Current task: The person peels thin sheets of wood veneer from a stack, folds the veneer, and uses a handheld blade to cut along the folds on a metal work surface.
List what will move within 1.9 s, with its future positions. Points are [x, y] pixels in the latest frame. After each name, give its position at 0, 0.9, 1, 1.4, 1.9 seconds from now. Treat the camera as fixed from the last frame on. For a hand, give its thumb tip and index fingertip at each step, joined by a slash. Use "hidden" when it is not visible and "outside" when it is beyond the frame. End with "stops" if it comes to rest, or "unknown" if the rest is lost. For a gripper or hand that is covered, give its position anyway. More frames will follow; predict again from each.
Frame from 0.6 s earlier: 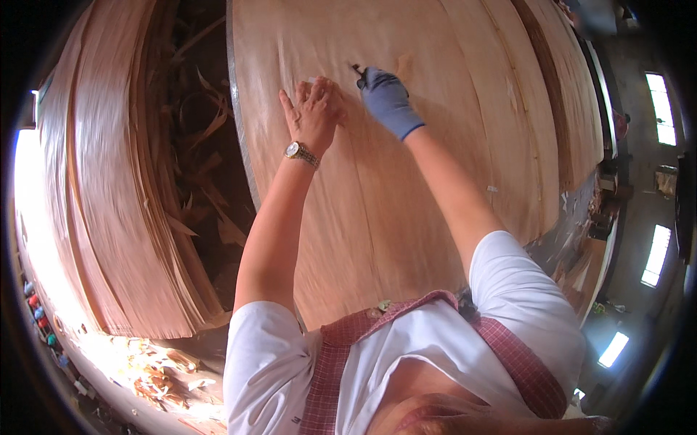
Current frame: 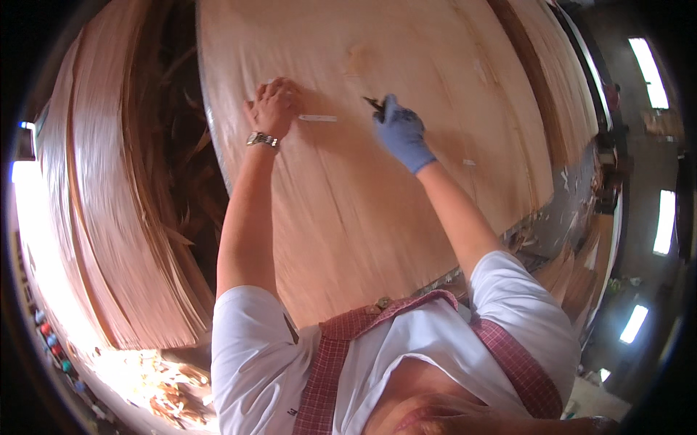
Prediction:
large thin wood veneer sheet: [376, 87] [515, 140] [527, 148] [493, 127] [497, 122]
small dark handheld blade: [376, 107] [498, 236] [492, 246] [498, 249] [480, 222]
left hand: [295, 107]/[289, 90] [377, 234]/[366, 232] [430, 197]/[422, 191] [499, 159]/[495, 156] [427, 73]/[417, 60]
right hand: [378, 114]/[390, 108] [496, 240]/[498, 235] [488, 251]/[491, 244] [497, 247]/[504, 230] [479, 223]/[481, 211]

